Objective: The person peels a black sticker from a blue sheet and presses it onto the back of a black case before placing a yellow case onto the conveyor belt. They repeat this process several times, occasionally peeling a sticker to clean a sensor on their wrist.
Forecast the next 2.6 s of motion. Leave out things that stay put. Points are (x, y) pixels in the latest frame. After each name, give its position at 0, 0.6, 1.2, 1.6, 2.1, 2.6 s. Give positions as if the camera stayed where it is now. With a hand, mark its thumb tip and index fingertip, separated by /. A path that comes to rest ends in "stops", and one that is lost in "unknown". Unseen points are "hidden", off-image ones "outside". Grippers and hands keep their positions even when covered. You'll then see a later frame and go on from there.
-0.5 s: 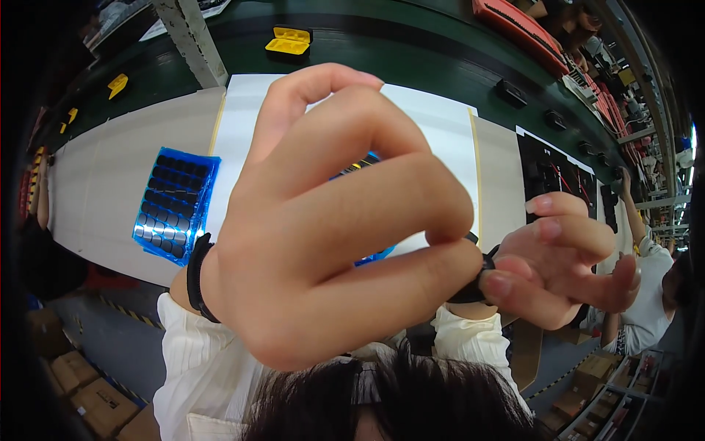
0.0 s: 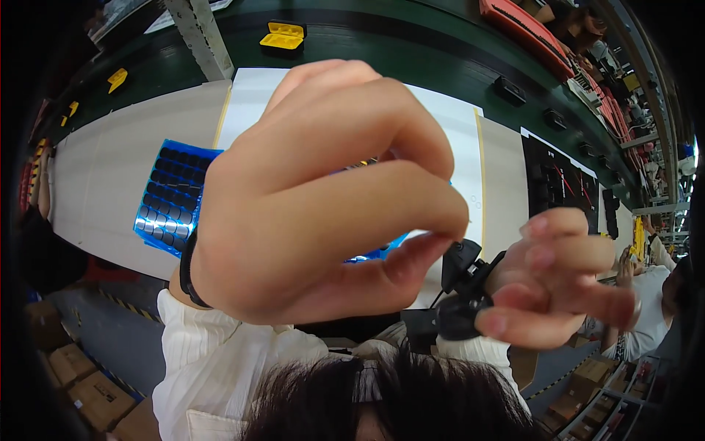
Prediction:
black sticker: (458, 320) (430, 297) (451, 303) (449, 239) (440, 167) (460, 162)
left hand: (395, 248)/(431, 225) (417, 281)/(425, 262) (321, 288)/(283, 235) (123, 252)/(123, 257) (167, 291)/(167, 294) (328, 176)/(336, 143)
right hand: (473, 316)/(447, 338) (483, 308)/(465, 321) (519, 263)/(509, 267) (473, 308)/(466, 304) (452, 168)/(437, 137) (459, 168)/(469, 128)

